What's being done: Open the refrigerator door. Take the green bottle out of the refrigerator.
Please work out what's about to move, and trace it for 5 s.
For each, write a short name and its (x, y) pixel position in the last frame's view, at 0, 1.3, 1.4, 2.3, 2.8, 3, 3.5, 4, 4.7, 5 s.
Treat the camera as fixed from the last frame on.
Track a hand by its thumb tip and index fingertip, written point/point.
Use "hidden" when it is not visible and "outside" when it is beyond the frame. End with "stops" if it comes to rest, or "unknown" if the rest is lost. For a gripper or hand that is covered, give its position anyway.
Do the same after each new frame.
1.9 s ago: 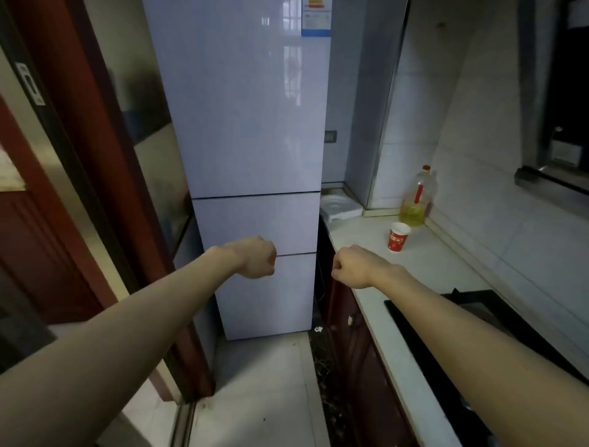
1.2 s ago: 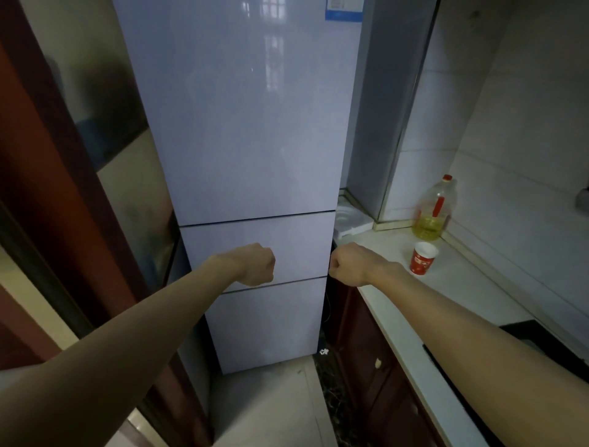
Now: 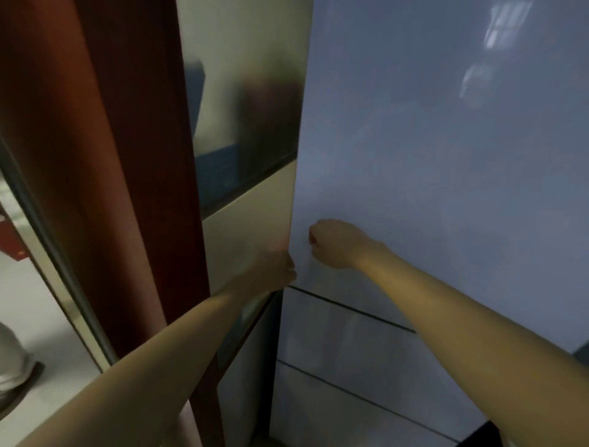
upper refrigerator door: (442, 147) (407, 203) (419, 215) (546, 256) outside outside outside outside stops
left hand: (290, 274)/(288, 275) (272, 308)/(275, 285) (267, 331)/(270, 304) outside outside outside outside outside (444, 282)/(443, 287) (449, 222)/(450, 228)
right hand: (316, 241)/(317, 242) (273, 257)/(281, 244) (269, 276)/(275, 262) outside outside outside outside outside (509, 311)/(512, 310) (497, 253)/(499, 256)

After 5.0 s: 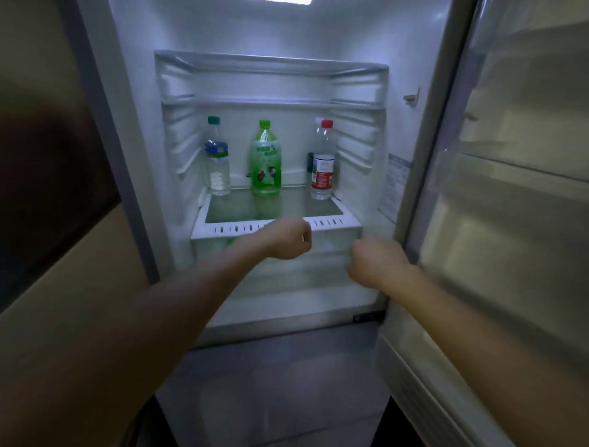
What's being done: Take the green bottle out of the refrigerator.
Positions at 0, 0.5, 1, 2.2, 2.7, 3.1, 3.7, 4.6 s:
large green bottle: (266, 160) (266, 160) (266, 160) (265, 158) (265, 161) (267, 167) (270, 207) (322, 366)
green bottle cap: (265, 124) (265, 124) (265, 124) (264, 124) (263, 124) (265, 126) (273, 147) (360, 302)
left hand: (305, 240)/(308, 244) (286, 219)/(288, 222) (270, 201)/(261, 192) (280, 175)/(251, 168) (281, 175)/(253, 168) (285, 180)/(255, 174) (294, 218)/(257, 205) (355, 399)/(298, 354)
right hand: (352, 258)/(355, 257) (316, 221)/(319, 219) (293, 213)/(297, 212) (289, 199)/(295, 200) (304, 200)/(308, 201) (307, 210)/(311, 212) (312, 249)/(317, 251) (403, 395)/(405, 380)

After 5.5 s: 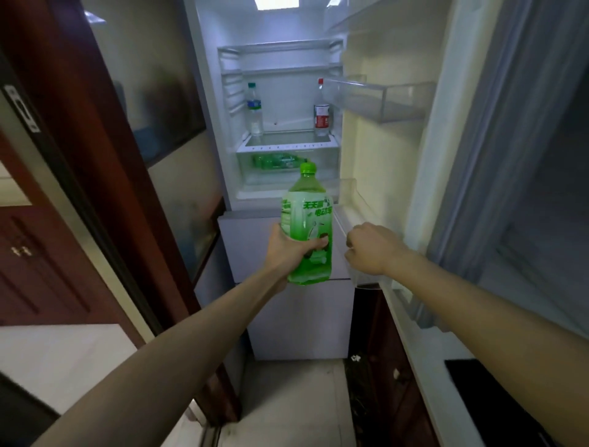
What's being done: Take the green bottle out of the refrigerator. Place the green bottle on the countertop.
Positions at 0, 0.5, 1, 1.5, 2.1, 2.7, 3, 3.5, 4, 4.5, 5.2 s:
upper refrigerator door: (428, 138) (441, 139) (428, 133) (327, 119) (306, 110) (281, 118) (287, 110) (298, 111) (368, 185) stops
large green bottle: (306, 228) (299, 239) (281, 252) (210, 249) (191, 235) (202, 218) (212, 203) (224, 194) (250, 195) (321, 209) (414, 232)
green bottle cap: (308, 168) (299, 171) (280, 178) (203, 179) (183, 177) (193, 171) (205, 161) (223, 155) (250, 158) (329, 172) (427, 197)
left hand: (328, 244)/(315, 232) (322, 258)/(313, 242) (304, 272)/(286, 248) (229, 264)/(217, 249) (210, 239)/(192, 234) (218, 221)/(193, 217) (227, 209)/(215, 206) (237, 197)/(229, 195) (259, 202)/(255, 195) (328, 219)/(325, 210) (425, 244)/(420, 233)
right hand: (350, 246)/(360, 254) (492, 211)/(537, 173) (432, 212)/(480, 172) (276, 200)/(311, 161) (208, 182)/(211, 172) (208, 171)/(190, 151) (244, 175)/(227, 157) (258, 169)/(246, 153) (272, 181)/(271, 178) (350, 202)/(350, 198) (461, 251)/(468, 246)

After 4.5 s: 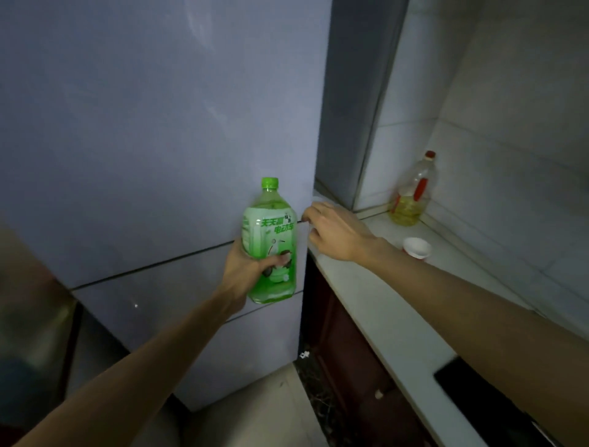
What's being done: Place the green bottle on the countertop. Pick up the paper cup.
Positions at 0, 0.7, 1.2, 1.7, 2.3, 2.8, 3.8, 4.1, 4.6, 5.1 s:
large green bottle: (270, 246) (391, 246) (385, 238) (376, 241) (403, 238) (486, 282) outside hidden hidden hidden
green bottle cap: (270, 183) (398, 198) (396, 204) (390, 214) (423, 210) (530, 251) hidden hidden hidden hidden
red paper cup: (416, 249) (416, 249) (416, 249) (415, 249) (443, 254) (536, 318) hidden hidden hidden hidden
left hand: (288, 263)/(275, 245) (410, 262)/(396, 246) (400, 247)/(379, 240) (385, 251)/(370, 241) (412, 248)/(396, 238) (494, 303)/(475, 280) unknown
right hand: (315, 230)/(310, 219) (439, 256)/(438, 246) (419, 272)/(432, 267) (399, 254)/(425, 254) (430, 256)/(455, 257) (516, 316)/(556, 323) unknown

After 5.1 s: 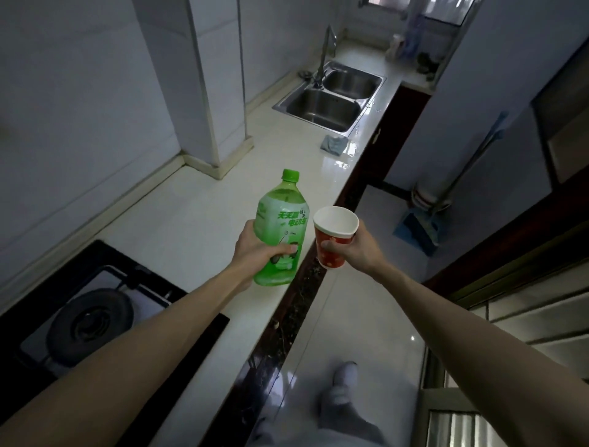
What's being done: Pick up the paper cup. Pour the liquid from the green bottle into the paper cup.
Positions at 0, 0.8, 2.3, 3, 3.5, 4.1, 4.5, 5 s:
large green bottle: (281, 232) (316, 175) (278, 156) (290, 148) (318, 150) (330, 125) (337, 125) (336, 120)
green bottle cap: (291, 175) (320, 131) (265, 122) (271, 110) (291, 98) (318, 82) (338, 70) (340, 69)
red paper cup: (334, 235) (353, 168) (306, 154) (304, 159) stops
left hand: (298, 251)/(275, 231) (333, 184)/(304, 173) (298, 154)/(268, 161) (310, 150)/(281, 154) (334, 161)/(302, 153) (348, 135)/(320, 126) (354, 137)/(325, 120) (353, 129)/(325, 120)
right hand: (322, 244)/(341, 216) (349, 172)/(355, 155) (306, 160)/(305, 151) (301, 113)/(296, 111) (305, 108)/(325, 115) (323, 74)/(335, 78) (333, 69)/(340, 73) (342, 72)/(335, 74)

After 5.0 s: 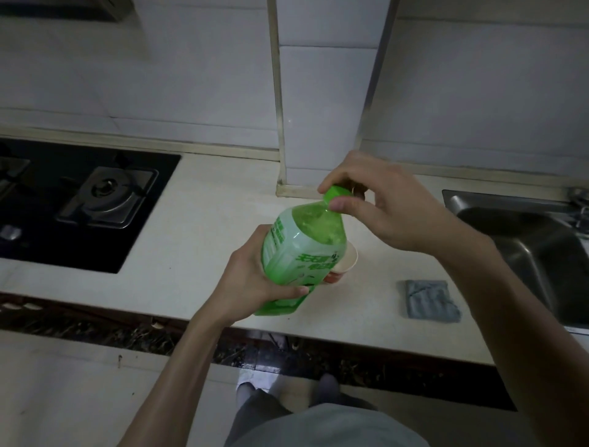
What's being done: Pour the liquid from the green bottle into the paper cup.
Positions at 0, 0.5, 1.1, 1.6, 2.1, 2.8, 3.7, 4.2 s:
large green bottle: (301, 253) (318, 260) (311, 264) (307, 273) (308, 272) (302, 281) (302, 287) (299, 290)
green bottle cap: (338, 194) (360, 212) (351, 206) (346, 212) (354, 219) (364, 215) (365, 253) (367, 257)
left hand: (307, 289)/(287, 235) (325, 295)/(303, 242) (318, 301)/(294, 250) (315, 308)/(291, 256) (317, 306)/(294, 257) (310, 313)/(291, 268) (309, 313)/(293, 276) (307, 314)/(290, 278)
right hand: (328, 199)/(320, 192) (348, 198)/(364, 205) (344, 210)/(330, 182) (332, 220)/(323, 200) (353, 228)/(341, 219) (362, 223)/(354, 209) (361, 257)/(361, 249) (364, 260)/(364, 253)

